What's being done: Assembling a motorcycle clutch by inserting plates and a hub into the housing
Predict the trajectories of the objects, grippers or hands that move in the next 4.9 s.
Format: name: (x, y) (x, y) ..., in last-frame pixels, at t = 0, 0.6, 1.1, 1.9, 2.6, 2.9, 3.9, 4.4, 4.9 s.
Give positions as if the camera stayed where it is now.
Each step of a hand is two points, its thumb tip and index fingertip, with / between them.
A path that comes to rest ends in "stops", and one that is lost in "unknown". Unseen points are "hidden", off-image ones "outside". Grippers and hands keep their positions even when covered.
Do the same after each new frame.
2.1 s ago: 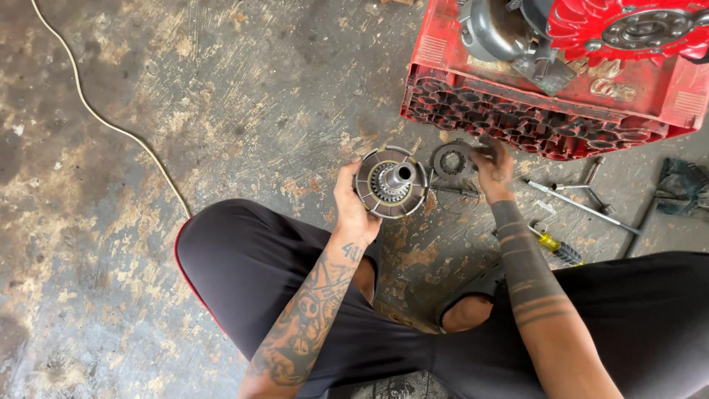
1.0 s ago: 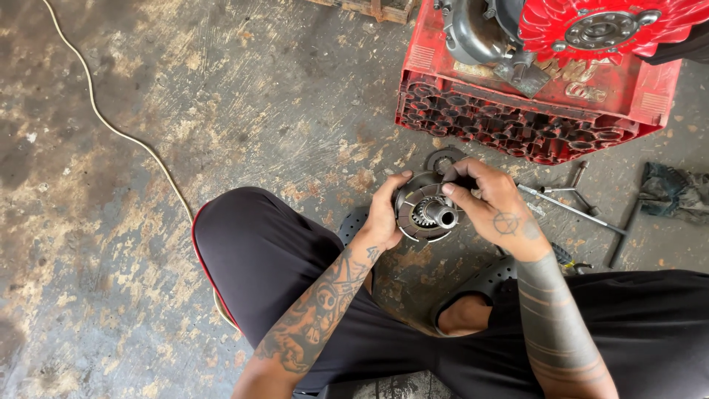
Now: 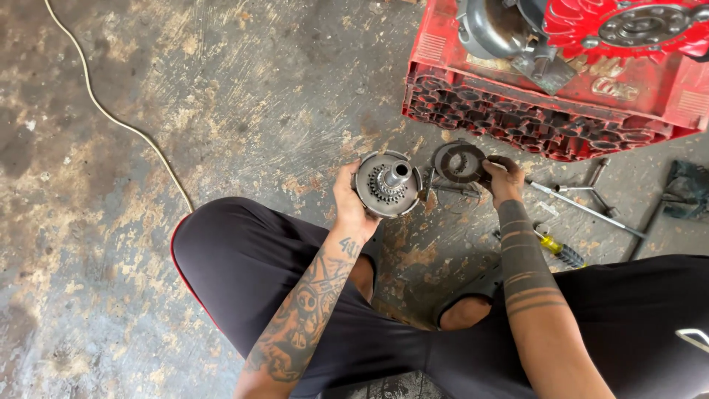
clutch housing with shaft: (388, 185) (422, 193) (423, 200) (425, 204) (426, 205) (414, 191) (420, 194) (429, 213) (428, 213)
dark clutch friction plate: (462, 164) (442, 156) (442, 156) (442, 156) (442, 156) (442, 156) hidden hidden hidden
shiny toothed steel clutch plate: (388, 186) (420, 191) (419, 201) (422, 204) (430, 207) (496, 155) (451, 158) (442, 165) (442, 165)
segmented clutch friction plate: hidden hidden hidden hidden hidden (412, 192) (417, 194) (424, 215) (423, 215)
geared clutch hub with steel plate: (391, 181) (425, 193) (429, 202) (429, 205) (435, 205) (417, 187) (424, 194) (435, 215) (433, 213)
left hand: (354, 155)/(374, 158) (395, 154)/(415, 160) (403, 164)/(422, 166) (404, 161)/(417, 175) (409, 164)/(424, 175) (385, 161)/(409, 167) (389, 159)/(412, 163) (409, 173)/(422, 177) (412, 175)/(420, 177)
right hand: (486, 159)/(492, 157) (461, 154)/(448, 131) (438, 184)/(434, 168) (434, 180)/(428, 166) (448, 191)/(447, 192) (526, 136)/(527, 132) (470, 140)/(460, 130) (438, 193)/(437, 181) (431, 194)/(432, 178)

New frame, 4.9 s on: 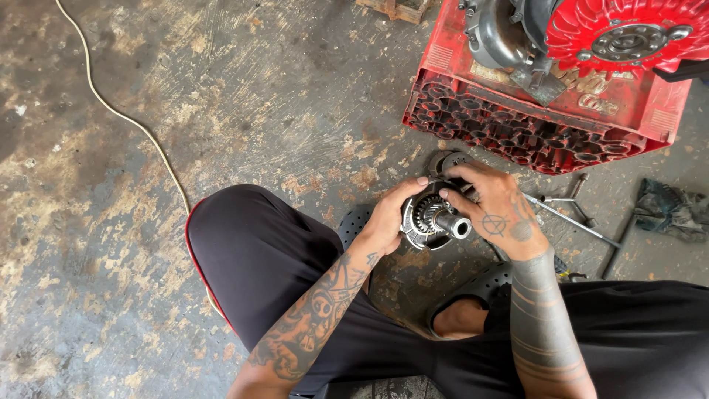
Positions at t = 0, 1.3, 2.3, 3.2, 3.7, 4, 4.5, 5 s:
clutch housing with shaft: (434, 217) (430, 214) (423, 194) (416, 195) (425, 198) (431, 198) (415, 187) (419, 185)
segmented clutch friction plate: (433, 215) (499, 169) (467, 166) (479, 180) stops
geared clutch hub with steel plate: (439, 217) (432, 214) (425, 194) (436, 198) (446, 199) (451, 203) (441, 200) (444, 204)
left hand: (421, 179)/(427, 183) (417, 175)/(430, 186) (404, 159)/(414, 167) (407, 157)/(410, 138) (400, 169)/(422, 161) (414, 169)/(420, 166) (403, 180)/(377, 140) (406, 185)/(376, 145)
right hand: (445, 193)/(446, 178) (514, 148)/(510, 140) (477, 146)/(471, 138) (433, 215)/(444, 184) (447, 217)/(460, 194) (452, 222)/(462, 194) (437, 223)/(453, 181) (432, 219)/(457, 190)

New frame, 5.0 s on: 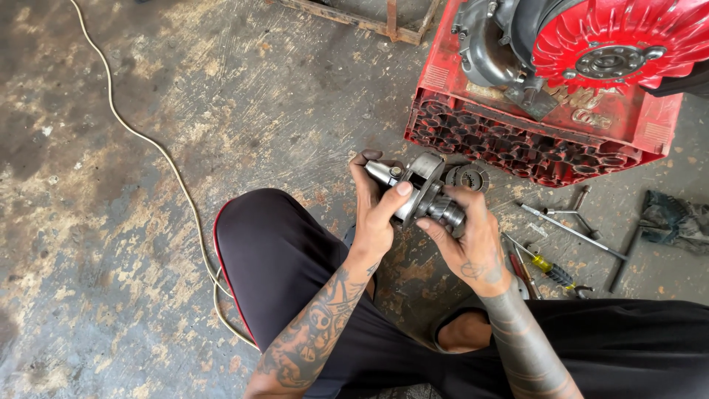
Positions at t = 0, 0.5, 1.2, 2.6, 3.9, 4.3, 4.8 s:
clutch housing with shaft: (415, 187) (411, 192) (405, 189) (395, 187) (484, 216) (502, 212) (511, 170)
geared clutch hub with steel plate: (440, 206) (429, 200) (432, 204) (468, 186) stops
thin metal snap ring: hidden hidden hidden (452, 216) (504, 224) (523, 215) (519, 163)
left hand: (403, 187)/(377, 151) (401, 171)/(385, 161) (401, 167)/(378, 157) (358, 162)/(386, 161) (460, 182)/(472, 178) (481, 191)/(484, 182) (472, 160)/(492, 147)
right hand: (428, 219)/(450, 191) (436, 221)/(424, 199) (429, 226)/(438, 198) (466, 217)/(479, 217) (518, 191)/(511, 187) (521, 192)/(519, 173) (567, 191)/(564, 160)

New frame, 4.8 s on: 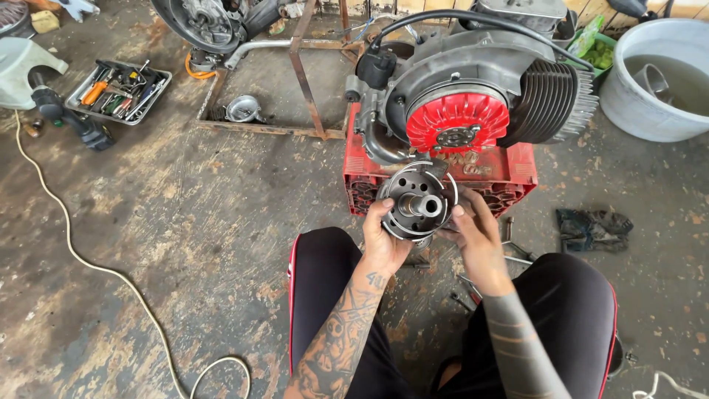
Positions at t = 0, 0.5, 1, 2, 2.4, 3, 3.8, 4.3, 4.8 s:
clutch housing with shaft: (419, 203) (447, 224) (459, 237) (446, 236) (445, 238) (442, 239) (418, 239) (413, 252) (408, 256)
thin metal snap ring: (422, 196) (454, 212) (459, 224) (446, 233) (444, 235) (441, 237) (418, 239) (413, 253) (408, 258)
left hand: (389, 202)/(403, 190) (450, 216)/(432, 195) (439, 233)/(444, 213) (427, 232)/(433, 213) (426, 234)/(428, 215) (432, 241)/(427, 215) (402, 231)/(396, 215) (397, 243)/(412, 225) (394, 249)/(408, 232)
right hand: (455, 206)/(453, 187) (486, 206)/(483, 196) (486, 200)/(478, 192) (468, 216)/(460, 213) (470, 215)/(458, 213) (468, 216)/(465, 208) (457, 237)/(445, 205) (451, 261)/(444, 224) (445, 265)/(441, 235)

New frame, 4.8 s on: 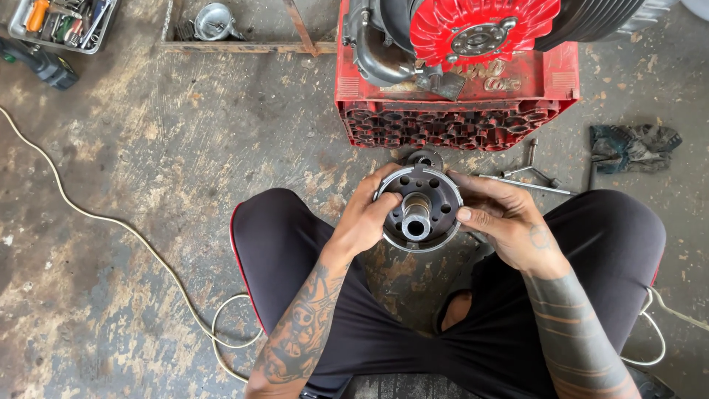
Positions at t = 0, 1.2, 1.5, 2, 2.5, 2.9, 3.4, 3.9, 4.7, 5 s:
clutch housing with shaft: (419, 207) (414, 216) (407, 216) (407, 213) (409, 208) (412, 212) (408, 204) (401, 195) stops
thin metal snap ring: (419, 209) (414, 218) (407, 219) (406, 215) (408, 210) (411, 213) (407, 205) (400, 196) stops
left hand: (401, 201)/(418, 178) (415, 195)/(411, 180) (414, 193)/(403, 179) (414, 192)/(403, 185) (416, 184)/(405, 186) (423, 179)/(407, 196) (412, 167)/(404, 188) (399, 155)/(399, 179) (398, 163)/(393, 183) (398, 163)/(393, 184)
right hand: (463, 216)/(458, 178) (450, 227)/(437, 192) (442, 230)/(428, 198) (440, 227)/(435, 191) (437, 213)/(436, 180) (441, 207)/(439, 182) (438, 203)/(438, 173) (427, 224)/(431, 167) (435, 225)/(427, 195) (433, 221)/(426, 197)

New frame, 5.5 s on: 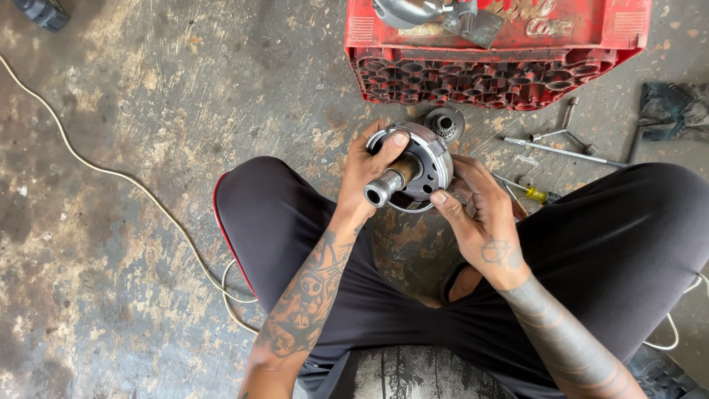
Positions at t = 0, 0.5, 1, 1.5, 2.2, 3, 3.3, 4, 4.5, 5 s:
clutch housing with shaft: (408, 167) (417, 155) (411, 148) (412, 146) (443, 160) (419, 173) (416, 172) (411, 178) (406, 190) (406, 189)
thin metal snap ring: (405, 170) (416, 156) (408, 149) (410, 147) (442, 161) (417, 175) (415, 174) (410, 181) (405, 194) (405, 196)
left hand: (409, 130)/(403, 145) (415, 115)/(415, 141) (391, 108)/(411, 127) (380, 106)/(409, 122) (418, 128)/(433, 129) (416, 148)/(417, 142) (416, 149)/(414, 144) (423, 164)/(415, 150) (428, 187)/(411, 161) (428, 194)/(412, 160)
right hand: (430, 193)/(434, 167) (449, 163)/(446, 148) (440, 183)/(437, 151) (425, 187)/(444, 136) (471, 185)/(479, 136) (454, 194)/(449, 138) (450, 196)/(451, 142) (453, 199)/(441, 157) (442, 189)/(419, 162) (446, 196)/(419, 161)

